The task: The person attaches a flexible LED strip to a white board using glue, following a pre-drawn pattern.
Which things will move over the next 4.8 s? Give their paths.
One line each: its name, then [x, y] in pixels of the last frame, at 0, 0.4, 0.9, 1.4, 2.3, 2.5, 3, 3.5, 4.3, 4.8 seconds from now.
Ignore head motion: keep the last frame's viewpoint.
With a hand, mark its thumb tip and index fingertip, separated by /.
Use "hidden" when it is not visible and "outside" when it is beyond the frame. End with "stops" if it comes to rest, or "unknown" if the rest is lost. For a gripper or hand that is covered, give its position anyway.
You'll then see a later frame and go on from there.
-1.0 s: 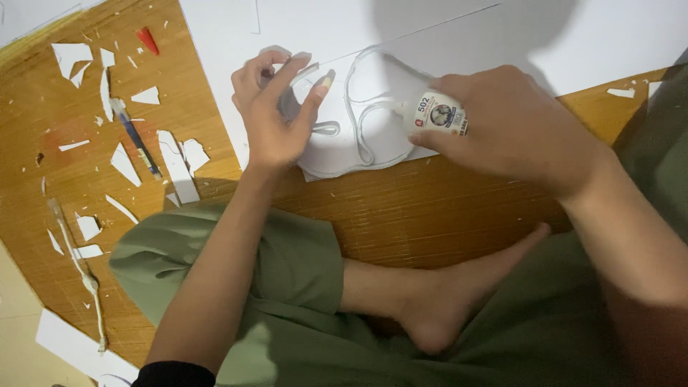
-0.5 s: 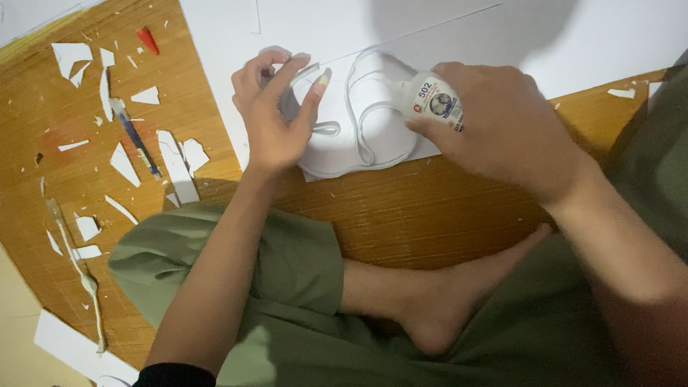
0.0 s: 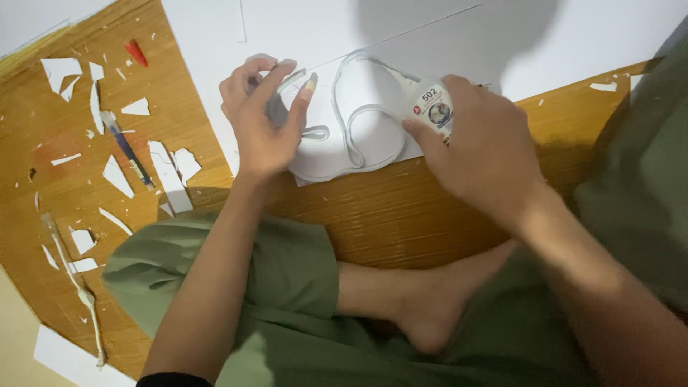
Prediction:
white 502 glue bottle: [432, 110] [444, 149] [409, 132] [414, 137] [454, 64] [463, 47] [458, 41] [464, 37] [473, 27] [461, 39]
left hand: [309, 90]/[298, 67] [310, 90]/[299, 65] [307, 91]/[298, 67] [304, 89]/[297, 65] [344, 117]/[296, 54] [344, 115]/[311, 54] [342, 107]/[347, 65] [339, 91]/[342, 63] [393, 90]/[375, 38] [420, 98]/[401, 41]
right hand: [409, 120]/[435, 115] [428, 156]/[460, 132] [395, 138]/[417, 134] [403, 148]/[414, 147] [438, 97]/[458, 16] [442, 68]/outside [438, 63]/outside [441, 56]/outside [444, 63]/outside [434, 65]/outside

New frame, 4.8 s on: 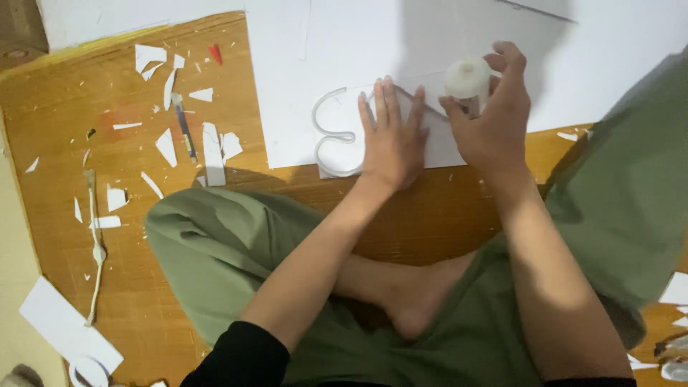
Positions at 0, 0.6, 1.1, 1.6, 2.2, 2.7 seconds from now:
white 502 glue bottle: [468, 85] [296, 64] [251, 73] [203, 82] stops
white board with looped LED strip: [398, 129] [398, 129] [398, 129] [398, 129] [398, 129] [419, 109]
left hand: [432, 127]/[424, 84] [218, 142]/[228, 128] [215, 127]/[219, 122] [220, 137]/[229, 129] [292, 140]/[291, 136] [335, 144]/[341, 151]
right hand: [448, 98]/[499, 44] [284, 87]/[295, 34] [229, 91]/[243, 53] [197, 113]/[194, 59] [468, 140]/[498, 148] [475, 132]/[498, 141]

